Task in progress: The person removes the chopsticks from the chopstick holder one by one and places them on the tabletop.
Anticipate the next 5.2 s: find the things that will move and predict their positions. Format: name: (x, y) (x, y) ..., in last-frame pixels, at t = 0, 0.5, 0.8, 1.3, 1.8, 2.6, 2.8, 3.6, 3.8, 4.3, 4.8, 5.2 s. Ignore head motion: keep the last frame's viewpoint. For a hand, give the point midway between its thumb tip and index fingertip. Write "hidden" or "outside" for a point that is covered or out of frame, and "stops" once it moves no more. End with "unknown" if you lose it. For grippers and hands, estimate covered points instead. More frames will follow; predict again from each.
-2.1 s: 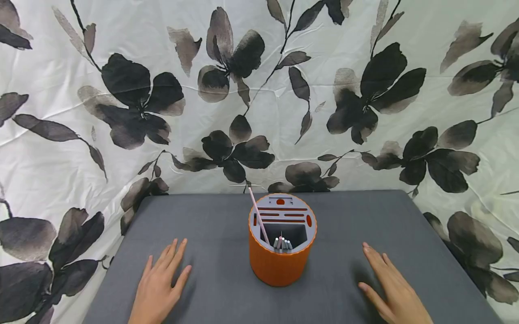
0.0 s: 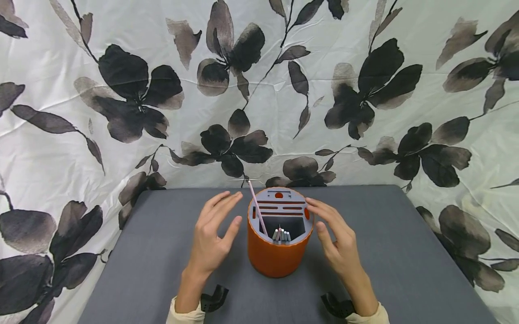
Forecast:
pink chopstick: (262, 219) (262, 219) (262, 219) (264, 219) (266, 222) (269, 217) (264, 206) (217, 186) (220, 197) (226, 225) (231, 242) (234, 248)
left hand: (247, 207) (259, 205) (263, 204) (269, 210) (270, 216) (267, 203) (258, 194) (206, 171) (210, 178) (223, 203) (229, 220) (231, 229)
right hand: (318, 217) (305, 208) (308, 204) (307, 210) stops

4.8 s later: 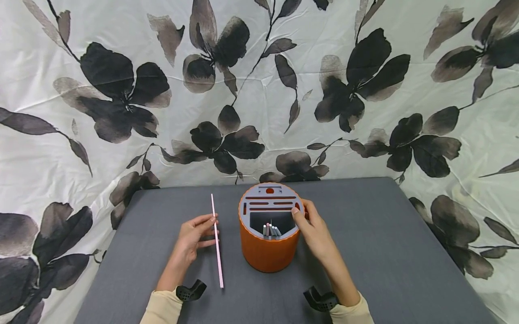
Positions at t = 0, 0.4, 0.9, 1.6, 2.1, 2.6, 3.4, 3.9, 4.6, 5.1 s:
pink chopstick: (217, 239) (220, 246) (220, 253) stops
left hand: (221, 217) (225, 226) (226, 230) (224, 230) (218, 222) (214, 213) (259, 225) (273, 222) (289, 228) (282, 226)

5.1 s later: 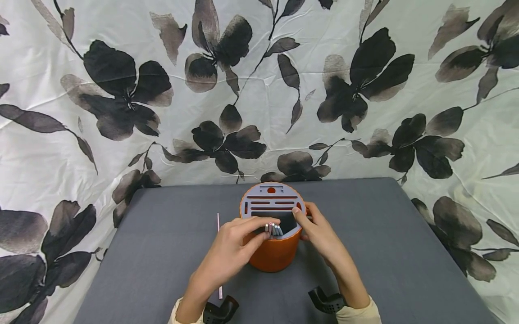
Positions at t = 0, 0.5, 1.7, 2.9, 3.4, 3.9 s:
pale green chopstick: (267, 230) (263, 228) (229, 214) (183, 218) (194, 224) (196, 237)
left hand: (281, 231) (274, 227) (225, 201) (171, 188) (191, 190) (198, 202)

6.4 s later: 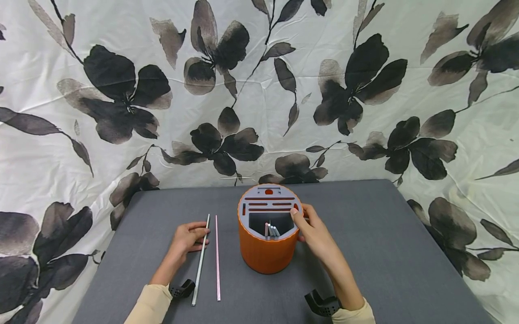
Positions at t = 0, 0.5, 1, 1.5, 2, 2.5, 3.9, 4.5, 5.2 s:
left hand: (213, 229) (214, 229) (211, 229) (209, 218) (212, 209) (230, 210) (270, 217) (279, 233) (274, 233)

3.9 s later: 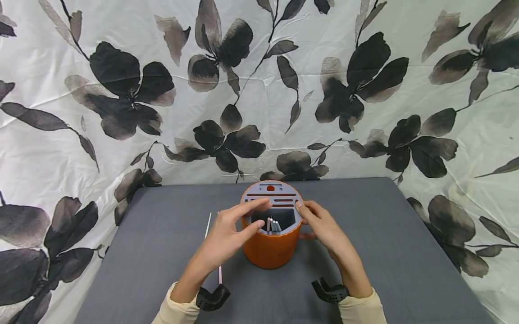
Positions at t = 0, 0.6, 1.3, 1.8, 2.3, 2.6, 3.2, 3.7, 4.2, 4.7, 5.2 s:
pink chopstick: hidden (269, 228) (268, 226) (265, 221) (250, 211) (232, 203) (190, 194) (184, 202) (186, 216) (188, 236) (192, 249)
left hand: (273, 213) (282, 229) (277, 229) (274, 218) (254, 204) (231, 194) (179, 183) (179, 185) (186, 191) (193, 205) (199, 221)

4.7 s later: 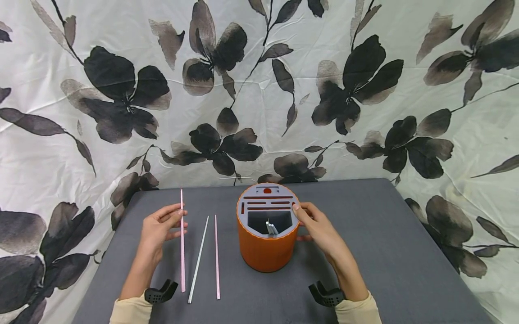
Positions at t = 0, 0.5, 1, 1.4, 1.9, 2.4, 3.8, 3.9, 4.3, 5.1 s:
pink chopstick: (182, 239) (187, 253) (190, 255) stops
left hand: (189, 208) (195, 224) (199, 228) (198, 229) (200, 229) (200, 229) (235, 208) (242, 208) (261, 210) (279, 225)

